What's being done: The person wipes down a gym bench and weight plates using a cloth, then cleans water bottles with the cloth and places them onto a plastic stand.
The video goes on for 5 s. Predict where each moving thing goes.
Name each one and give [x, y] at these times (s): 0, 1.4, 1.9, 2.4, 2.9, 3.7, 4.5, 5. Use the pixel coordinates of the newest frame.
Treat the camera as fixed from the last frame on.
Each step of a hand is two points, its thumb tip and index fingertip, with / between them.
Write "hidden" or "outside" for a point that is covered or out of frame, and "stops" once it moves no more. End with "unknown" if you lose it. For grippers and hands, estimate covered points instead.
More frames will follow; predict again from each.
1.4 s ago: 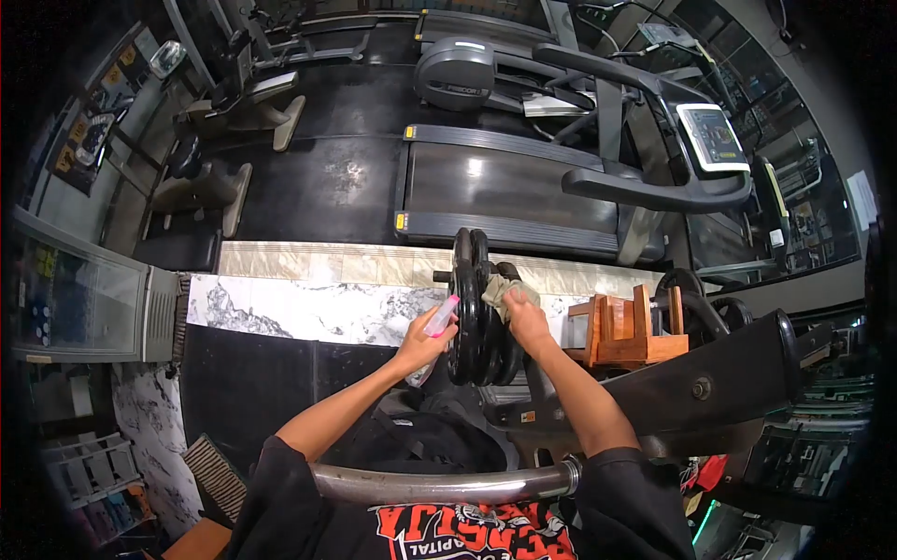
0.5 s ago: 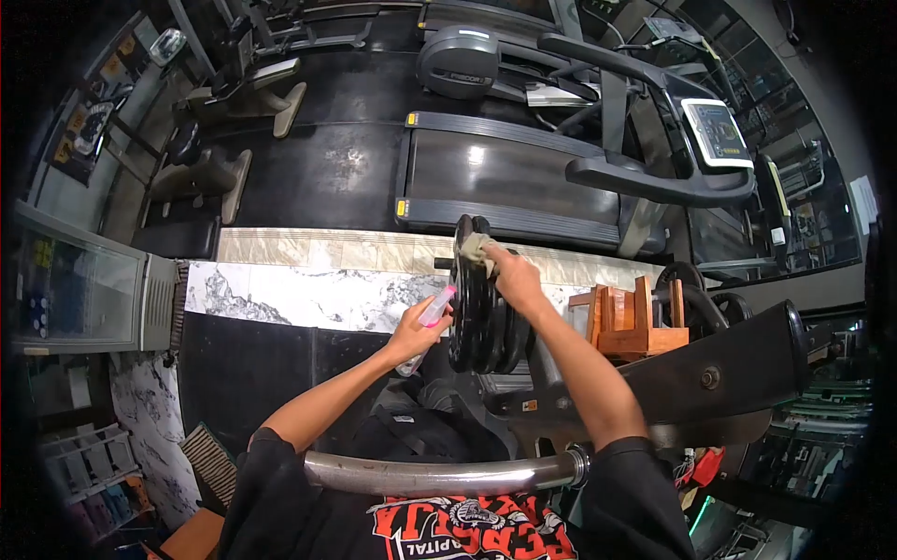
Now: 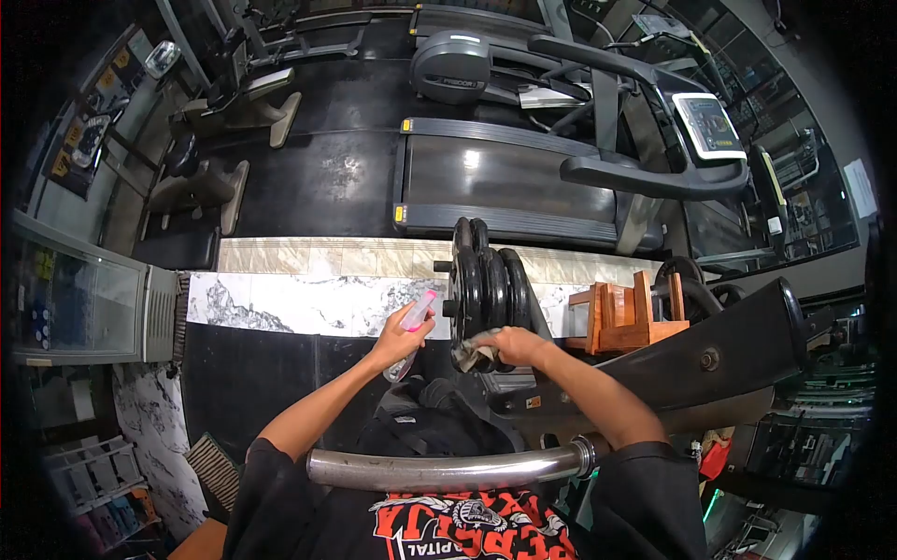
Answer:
clear spray bottle with pink nozzle: [409, 330] [406, 342] [412, 341] [422, 347] [422, 353] [413, 358] [356, 363] [398, 368]
olive-green cleaning cloth: [474, 353] [471, 294] [464, 257] [473, 301] [470, 297] [476, 268] [450, 350] [504, 358]
left hand: [433, 322]/[432, 315] [431, 335]/[431, 329] [436, 340]/[435, 333] [444, 342]/[444, 336] [446, 347]/[445, 341] [440, 352]/[440, 345] [383, 352]/[383, 341] [431, 363]/[434, 352]
right hand: [500, 350]/[478, 345] [489, 316]/[466, 299] [490, 276]/[472, 255] [490, 317]/[471, 307] [492, 292]/[473, 280] [501, 290]/[486, 271] [492, 361]/[467, 331] [526, 366]/[524, 341]

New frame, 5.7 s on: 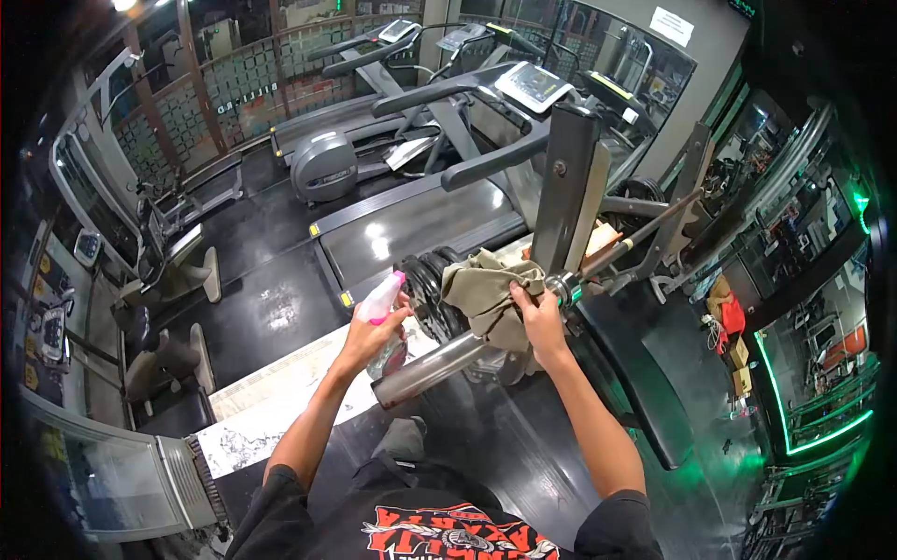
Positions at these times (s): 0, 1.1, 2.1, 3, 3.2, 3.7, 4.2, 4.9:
clear spray bottle with pink nozzle: [383, 323] [391, 305] [381, 323] [382, 329] [388, 323] [386, 330] [395, 331] [399, 322]
olive-green cleaning cloth: [491, 295] [458, 236] [432, 270] [415, 285] [424, 294] [402, 262] [439, 302] [428, 249]
left hand: [408, 309]/[406, 295] [409, 285]/[407, 283] [396, 305]/[393, 304] [399, 314]/[396, 312] [403, 308]/[400, 306] [400, 313]/[398, 310] [409, 315]/[407, 312] [412, 304]/[409, 302]
right hand: [513, 283]/[506, 288] [460, 228]/[458, 228] [432, 282]/[426, 278] [424, 289]/[412, 290] [434, 300]/[423, 302] [424, 265]/[406, 268] [460, 308]/[446, 311] [445, 258]/[430, 250]

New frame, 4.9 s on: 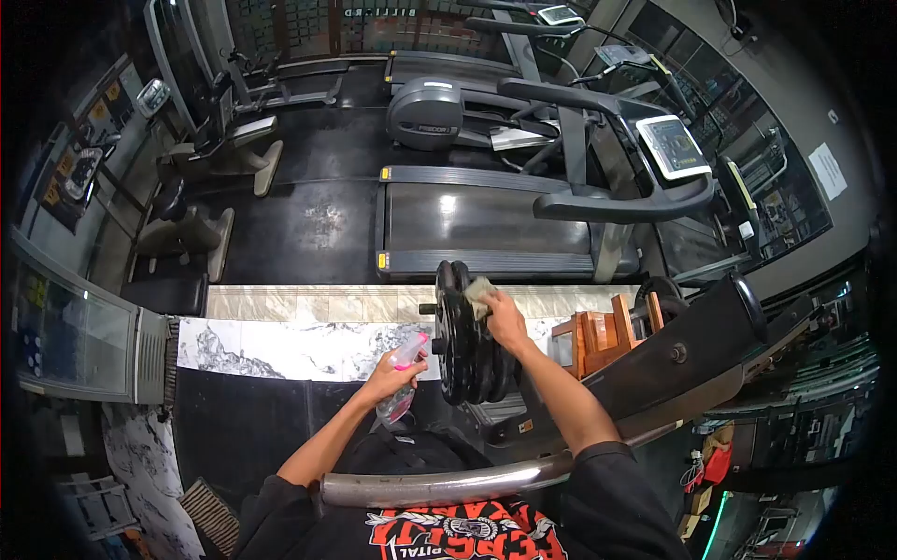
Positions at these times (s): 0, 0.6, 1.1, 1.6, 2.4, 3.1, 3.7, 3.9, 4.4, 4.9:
olive-green cleaning cloth: [479, 295] [484, 354] [471, 306] [474, 314] [495, 310] [500, 276] [501, 351] [504, 351] [469, 298] [472, 353]
right hand: [493, 316]/[481, 298] [478, 341]/[471, 336] [488, 320]/[477, 302] [486, 326]/[476, 319] [502, 321]/[493, 309] [512, 294]/[506, 278] [510, 363]/[497, 347] [506, 345]/[493, 335] [477, 308]/[467, 300] [480, 371]/[468, 358]

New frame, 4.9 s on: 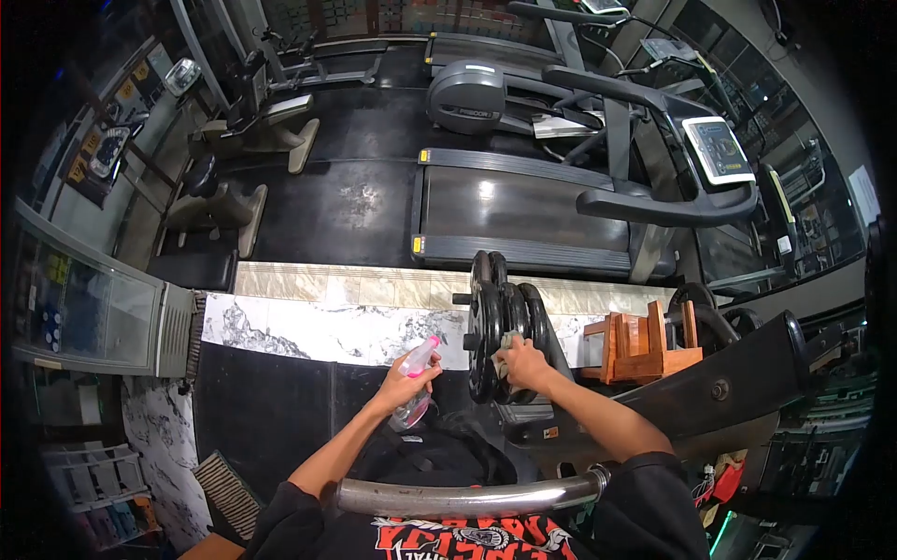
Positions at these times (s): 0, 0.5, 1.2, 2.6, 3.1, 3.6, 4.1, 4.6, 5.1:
clear spray bottle with pink nozzle: [413, 379] [416, 375] [391, 383] outside outside outside hidden hidden hidden
olive-green cleaning cloth: [505, 354] [483, 319] [466, 361] outside outside outside outside outside outside
left hand: [439, 370]/[439, 359] [438, 366]/[438, 356] [412, 359]/[411, 349] outside outside outside outside outside unknown
right hand: [512, 374]/[500, 359] [486, 342]/[478, 324] [472, 363]/[467, 356] outside outside outside outside outside outside

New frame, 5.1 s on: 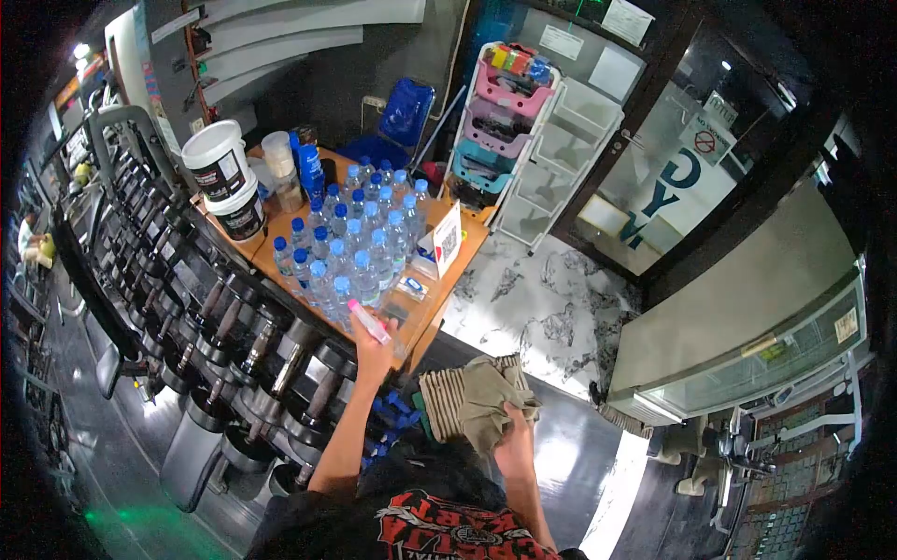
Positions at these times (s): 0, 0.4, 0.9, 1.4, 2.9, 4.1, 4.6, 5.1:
clear spray bottle with pink nozzle: [376, 332] [385, 317] stops
olive-green cleaning cloth: [492, 400] [487, 365] [502, 333] [557, 287] [551, 201] [463, 159] [448, 161] [434, 161]
clear water bottle with light blue cap: [418, 207] [418, 207] [418, 207] [418, 207] hidden [427, 208] [433, 204] [457, 189]
left hand: [394, 323]/[375, 315] [403, 311]/[383, 305] [406, 313]/[376, 302] [506, 289]/[505, 275] [508, 178]/[507, 182] [430, 196]/[414, 193] [435, 184]/[422, 190] [451, 174]/[446, 180]
right hand: [492, 416]/[500, 399] [495, 375]/[497, 363] [515, 336]/[514, 325] [569, 285]/[565, 281] [562, 194]/[547, 200] [463, 147]/[456, 161] [449, 151]/[440, 161] [432, 150]/[427, 164]

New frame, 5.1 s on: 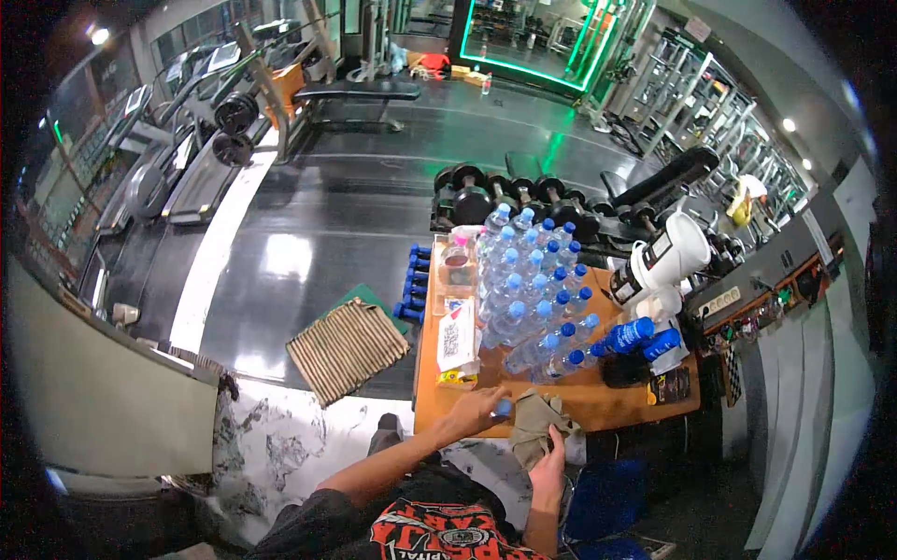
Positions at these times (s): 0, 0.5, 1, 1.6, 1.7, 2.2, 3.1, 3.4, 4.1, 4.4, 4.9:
olive-green cleaning cloth: [540, 426] [547, 424] [529, 382] [460, 357] [462, 348] [438, 391] [386, 377] [441, 374] [444, 367] [406, 422] [404, 436]
clear water bottle with light blue cap: [486, 412] [482, 412] [451, 400] [383, 381] [385, 378] [378, 370] [387, 392] [390, 403] [400, 412] [389, 408] [392, 442]
left hand: [508, 416]/[507, 393] [499, 420]/[492, 390] [462, 424]/[463, 387] [406, 406]/[395, 360] [405, 398]/[390, 348] [355, 343]/[385, 345] [380, 363]/[404, 362] [374, 367]/[412, 379] [397, 385]/[418, 380] [377, 370]/[412, 376] [372, 395]/[412, 404]
right hand: [554, 428]/[544, 420] [564, 428]/[554, 416] [508, 407]/[522, 391] [467, 366]/[472, 356] [449, 370]/[460, 354] [437, 405]/[437, 392] [390, 411]/[392, 388] [423, 402]/[429, 379] [438, 391]/[448, 368] [411, 450]/[414, 426] [416, 462]/[414, 439]

